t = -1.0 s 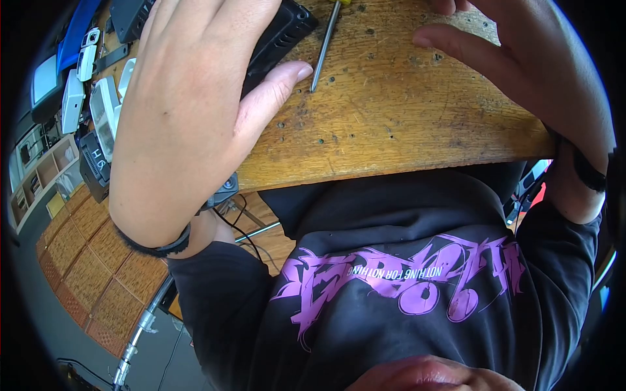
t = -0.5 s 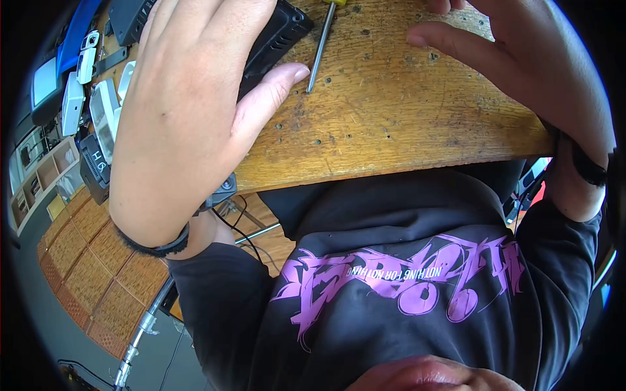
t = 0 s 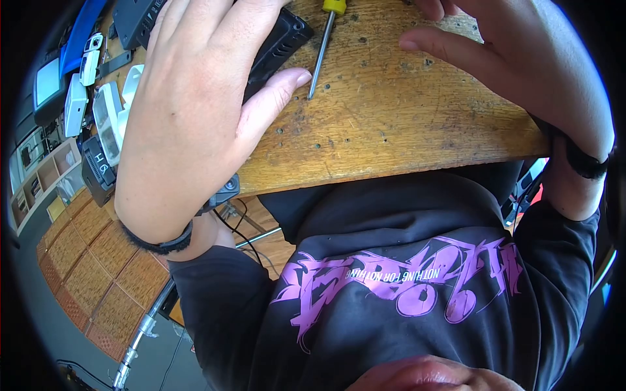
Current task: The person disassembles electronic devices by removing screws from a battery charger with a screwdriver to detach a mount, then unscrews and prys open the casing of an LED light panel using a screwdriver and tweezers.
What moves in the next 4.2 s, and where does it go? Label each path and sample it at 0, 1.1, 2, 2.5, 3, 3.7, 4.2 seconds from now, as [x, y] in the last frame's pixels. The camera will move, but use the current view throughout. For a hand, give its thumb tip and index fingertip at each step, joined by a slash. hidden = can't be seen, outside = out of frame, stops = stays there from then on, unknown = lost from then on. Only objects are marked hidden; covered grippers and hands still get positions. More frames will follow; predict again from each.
green and yellow screwdriver: [332, 18] [332, 18] [332, 18] [356, 22] hidden hidden hidden
black LED panel with open battery compartment: [275, 44] [275, 44] [275, 44] [275, 44] [275, 18] [324, 52] [323, 30]
left hand: [282, 70]/outside [296, 37]/outside unknown
right hand: [486, 64]/[467, 9] [411, 27]/outside unknown

